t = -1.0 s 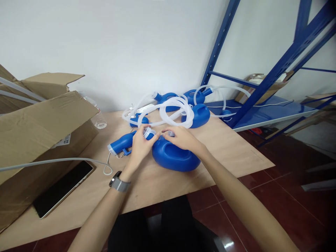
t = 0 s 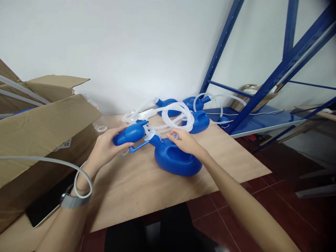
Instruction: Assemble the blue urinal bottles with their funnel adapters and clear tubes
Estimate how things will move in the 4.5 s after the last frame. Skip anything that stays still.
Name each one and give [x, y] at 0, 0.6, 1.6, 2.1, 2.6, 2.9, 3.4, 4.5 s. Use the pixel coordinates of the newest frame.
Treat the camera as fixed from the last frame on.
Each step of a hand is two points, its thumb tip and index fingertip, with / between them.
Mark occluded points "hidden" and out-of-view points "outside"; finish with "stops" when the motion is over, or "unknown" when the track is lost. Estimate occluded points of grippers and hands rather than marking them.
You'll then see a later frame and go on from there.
blue funnel adapter: [130, 135] [148, 136] [133, 128] [132, 124] [136, 124] [139, 124] [140, 125] [128, 117]
coiled clear tube with cap: [175, 115] [176, 117] [166, 111] [162, 113] [164, 112] [165, 111] [163, 112] [155, 115]
left hand: [134, 142]/[127, 128] [149, 146]/[145, 127] [135, 135]/[136, 121] [135, 132]/[134, 118] unknown
right hand: [167, 134]/[173, 140] [169, 135]/[170, 137] [160, 128]/[155, 124] [157, 127]/[153, 122] [158, 124]/[155, 120] [160, 124]/[155, 120] [158, 126]/[153, 123] [160, 120]/[158, 117]

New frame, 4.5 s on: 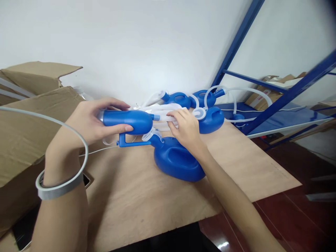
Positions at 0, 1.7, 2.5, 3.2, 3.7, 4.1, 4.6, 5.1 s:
blue urinal bottle: [178, 161] [178, 161] [178, 161] [183, 166] [178, 164] [177, 163] [182, 164] [183, 167]
blue funnel adapter: [129, 122] hidden [148, 128] [143, 136] [159, 147] [164, 137] [173, 132] [171, 146]
coiled clear tube with cap: [163, 113] [141, 94] [165, 102] [157, 109] [172, 113] [160, 100] [157, 95] [148, 97]
right hand: [170, 120]/[166, 116] [166, 120]/[167, 115] [151, 142]/[150, 127] [166, 139]/[164, 134] [185, 154]/[182, 140] [183, 152]/[180, 141] [179, 151]/[178, 142] [184, 155]/[184, 144]

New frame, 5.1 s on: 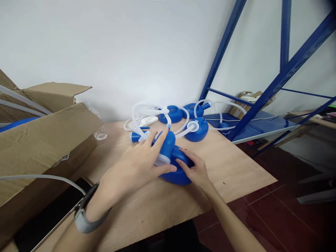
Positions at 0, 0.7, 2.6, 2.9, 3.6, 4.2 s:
blue urinal bottle: [177, 168] [234, 168] [209, 140] stops
blue funnel adapter: [166, 146] [242, 144] [207, 121] stops
coiled clear tube with cap: [151, 112] [234, 106] [199, 105] stops
blue urinal bottle: [196, 129] [196, 129] [164, 148] [166, 148] [178, 164] [176, 164]
clear tube with cap: [181, 134] [172, 136] [98, 134] [110, 130] [95, 141] [112, 138]
left hand: [173, 164]/[169, 129] [162, 143]/[163, 134] [105, 106]/[110, 119] [122, 114]/[120, 106] [108, 138]/[111, 129] [124, 137]/[125, 134]
right hand: [177, 158]/[177, 148] [246, 160]/[252, 156] [163, 162]/[167, 138] [165, 164]/[169, 139] [172, 148]/[175, 150] [170, 148]/[172, 149]

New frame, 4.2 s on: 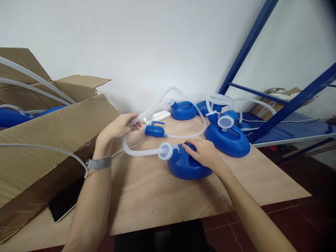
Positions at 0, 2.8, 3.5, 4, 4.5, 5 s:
blue urinal bottle: [190, 162] [179, 154] [180, 153] [179, 154] [180, 154] [185, 154]
clear tube with cap: [129, 130] [126, 125] [131, 123] [134, 121] [132, 122] [135, 120]
left hand: [139, 129]/[140, 126] [154, 147]/[156, 140] unknown
right hand: [184, 144]/[185, 146] [167, 142]/[161, 138] [163, 144]/[162, 138] [160, 146]/[166, 144] [162, 146]/[159, 141] [167, 145]/[165, 144]

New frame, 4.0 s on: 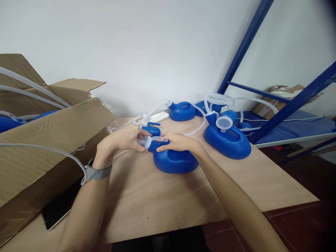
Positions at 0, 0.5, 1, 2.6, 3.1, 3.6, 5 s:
blue urinal bottle: [175, 157] [177, 157] [181, 157] stops
blue funnel adapter: [152, 130] [152, 130] [152, 130] [152, 130] [151, 131] [149, 127] [162, 131]
white plastic ring: hidden hidden [154, 140] [144, 140] hidden hidden [148, 142]
clear plastic lid: [140, 131] [140, 131] [140, 131] hidden hidden hidden [125, 112]
left hand: [147, 151]/[152, 142] [156, 150]/[154, 140] [134, 149]/[139, 136] [148, 142]/[142, 144] [149, 140]/[151, 140] unknown
right hand: [156, 149]/[162, 147] [157, 149]/[155, 144] [162, 148]/[162, 147] [166, 146]/[163, 140] [150, 132]/[152, 119] [148, 123]/[150, 123] [158, 125]/[160, 126]

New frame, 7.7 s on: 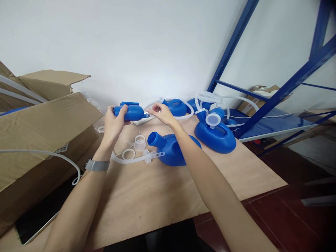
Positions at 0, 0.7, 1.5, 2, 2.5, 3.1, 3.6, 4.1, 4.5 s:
left hand: [127, 105]/[122, 107] [125, 108]/[122, 112] [124, 110]/[122, 114] [123, 113]/[125, 115] unknown
right hand: [146, 110]/[152, 111] [143, 117]/[145, 117] [145, 112]/[145, 112] [143, 110]/[143, 111] [145, 108]/[146, 110] [145, 110]/[144, 109] [148, 108]/[147, 110] [151, 106]/[150, 109] [147, 106]/[148, 104]

